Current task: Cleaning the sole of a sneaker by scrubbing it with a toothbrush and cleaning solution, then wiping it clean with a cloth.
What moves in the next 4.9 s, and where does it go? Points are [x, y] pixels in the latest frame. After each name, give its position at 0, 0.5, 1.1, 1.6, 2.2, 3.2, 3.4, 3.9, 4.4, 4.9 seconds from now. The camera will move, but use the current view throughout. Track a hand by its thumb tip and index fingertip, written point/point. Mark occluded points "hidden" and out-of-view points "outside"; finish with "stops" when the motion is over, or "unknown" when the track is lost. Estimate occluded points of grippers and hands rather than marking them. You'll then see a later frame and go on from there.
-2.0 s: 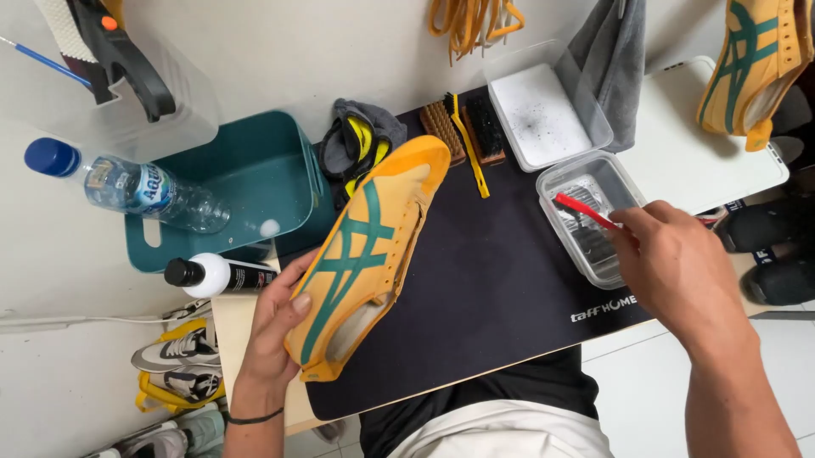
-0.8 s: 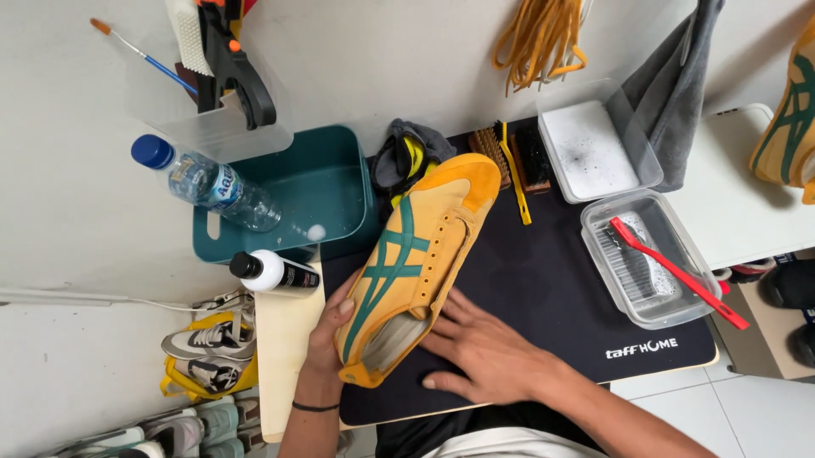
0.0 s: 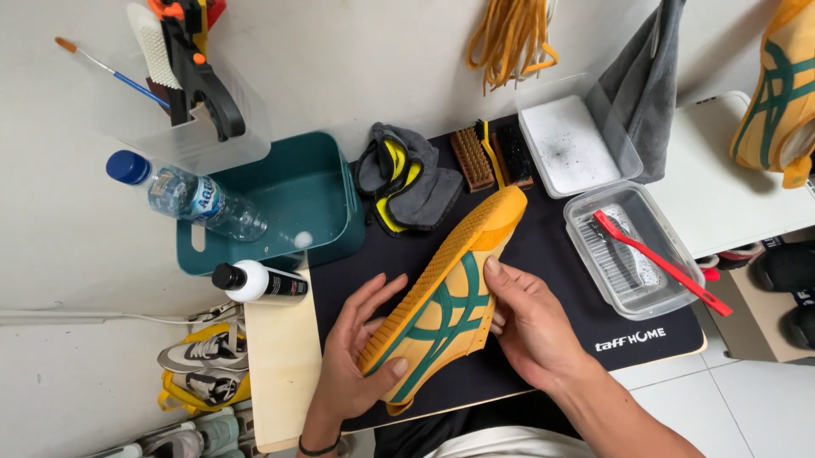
yellow sneaker with green stripes: [443, 299] [438, 304] [424, 287] [461, 287] [462, 300] [459, 299] [458, 297] [428, 282] [424, 286] [410, 296]
red toothbrush: [662, 262] [662, 262] [662, 262] [662, 262] [662, 262] [664, 270] [650, 265] [665, 261] [694, 247] [510, 289]
left hand: [405, 356]/[384, 277] [390, 356]/[375, 279] [395, 365]/[361, 288] [424, 348]/[419, 289] [421, 350]/[421, 276] [490, 359]/[460, 255] [480, 346]/[463, 262] [449, 323]/[425, 256] [441, 336]/[407, 261] [422, 341]/[386, 270]
right hand: [487, 260]/[496, 302] [471, 287]/[481, 311] [486, 289]/[476, 274] [550, 254]/[483, 252] [603, 318]/[599, 332] [662, 272]/[646, 259] [642, 263]/[625, 251] [663, 267]/[656, 249] [700, 253]/[693, 242] [520, 292]/[502, 286]

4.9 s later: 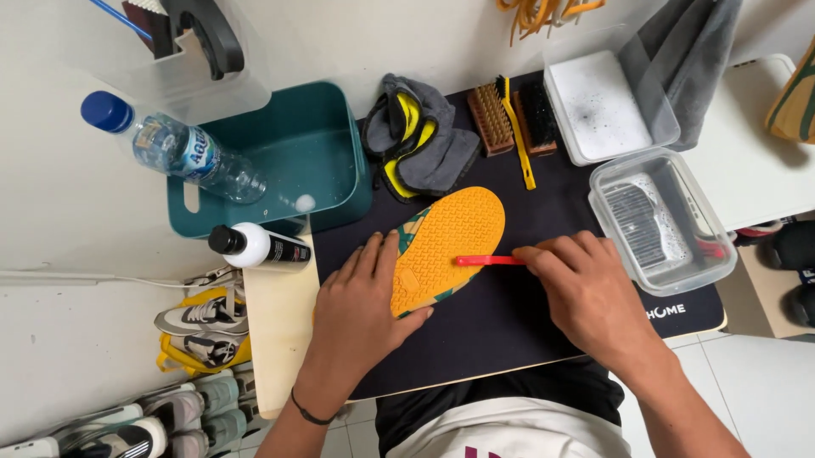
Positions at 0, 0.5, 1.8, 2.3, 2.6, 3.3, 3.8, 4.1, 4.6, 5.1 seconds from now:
yellow sneaker with green stripes: [418, 265] [416, 266] [419, 265] [418, 266] [418, 265] [417, 265] [417, 265] [418, 264] [414, 264] [401, 294]
red toothbrush: [528, 260] [518, 261] [531, 258] [511, 276] [541, 242] [525, 215] [515, 224] [511, 255] [526, 252] [491, 266]
left hand: [429, 312]/[392, 237] [438, 308]/[392, 236] [440, 308]/[394, 236] [438, 306]/[395, 235] [438, 305]/[393, 235] [439, 305]/[393, 234] [437, 306]/[394, 235] [439, 305]/[395, 233] [433, 304]/[383, 237] [426, 325]/[377, 264]
right hand: [538, 263]/[519, 256] [470, 262]/[510, 270] [488, 250]/[516, 271] [466, 264]/[495, 288] [490, 229]/[520, 251] [472, 225]/[505, 226] [458, 239]/[500, 247] [460, 259]/[487, 267] [477, 243]/[499, 257] [444, 278]/[469, 281]

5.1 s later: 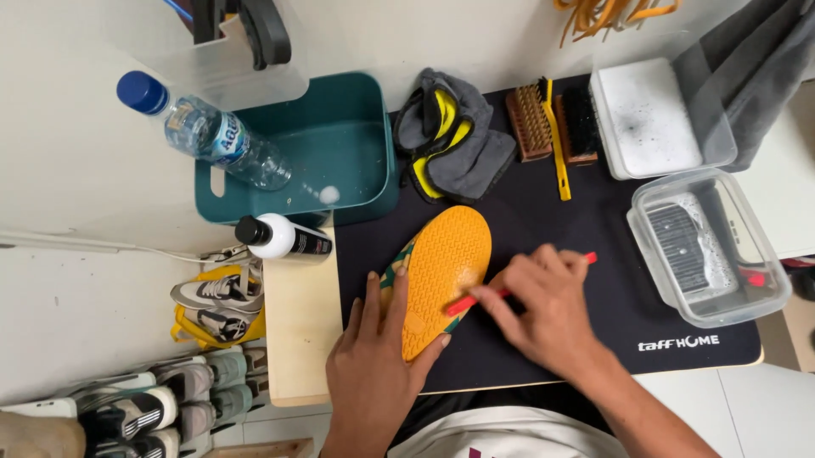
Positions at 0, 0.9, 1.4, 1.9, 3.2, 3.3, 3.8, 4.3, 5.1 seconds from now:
red toothbrush: [521, 282] [531, 289] [521, 288] [518, 290] [509, 307] [544, 274] [550, 275] [551, 264] [539, 256]
right hand: [471, 291]/[497, 296] [476, 284]/[504, 301] [468, 293]/[496, 302] [468, 294]/[495, 304] [457, 310]/[489, 322] [492, 264]/[518, 283] [502, 262]/[523, 282] [500, 253]/[522, 270] [485, 254]/[513, 268]

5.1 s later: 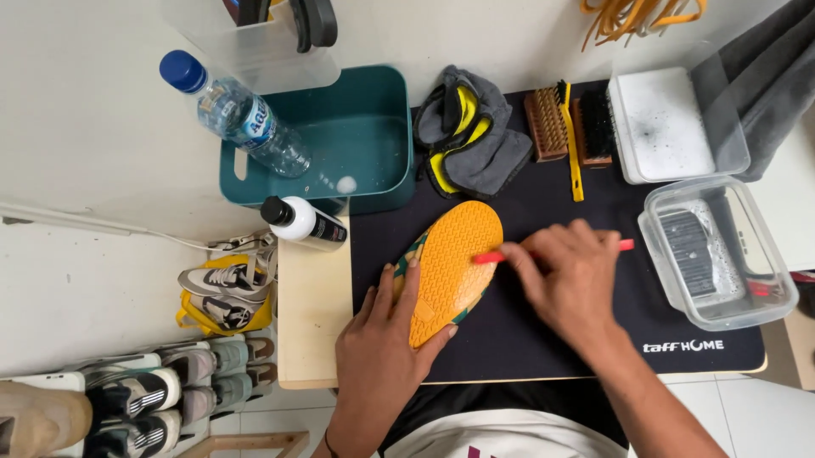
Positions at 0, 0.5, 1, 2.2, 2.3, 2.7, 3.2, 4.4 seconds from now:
red toothbrush: [553, 251] [553, 248] [542, 238] [530, 269] [569, 236] [530, 274] [533, 288] [566, 242]
right hand: [500, 247]/[527, 262] [497, 247]/[526, 257] [486, 255]/[510, 253] [480, 282]/[504, 284] [516, 227]/[544, 246] [482, 287]/[507, 291] [478, 287]/[508, 303] [516, 230]/[542, 251]

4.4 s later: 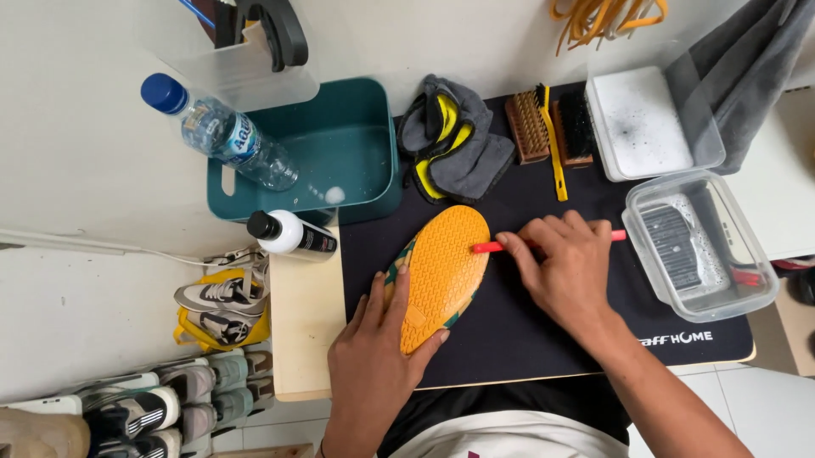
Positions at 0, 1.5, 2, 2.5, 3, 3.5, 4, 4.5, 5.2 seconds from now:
red toothbrush: [549, 242] [534, 257] [517, 268] [507, 276] [504, 278] [514, 261] [538, 245] [540, 244] [535, 254]
right hand: [500, 232]/[526, 252] [482, 262]/[502, 268] [468, 280]/[482, 278] [459, 293]/[478, 290] [456, 292]/[474, 292] [463, 277]/[477, 275] [481, 254]/[510, 261] [490, 242]/[519, 260] [487, 261]/[508, 265]

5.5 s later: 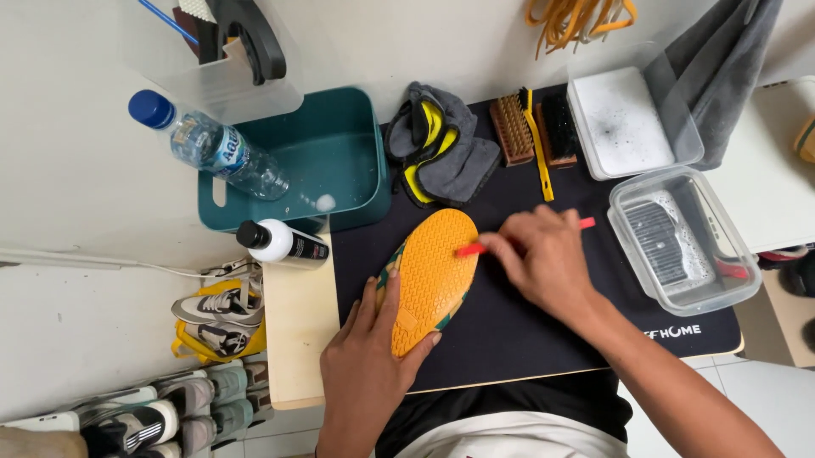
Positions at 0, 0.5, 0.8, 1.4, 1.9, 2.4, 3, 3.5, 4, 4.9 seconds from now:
red toothbrush: [525, 237] [513, 242] [520, 227] [516, 231] [716, 213] [700, 246] [730, 229] [502, 256] [491, 260] [507, 251]
right hand: [479, 241]/[503, 250] [468, 254]/[489, 255] [473, 233]/[500, 241] [464, 241]/[494, 246] [681, 207]/[684, 197] [693, 248]/[707, 268] [713, 228]/[719, 224] [460, 282]/[478, 269] [449, 291]/[463, 284] [462, 269]/[468, 267]

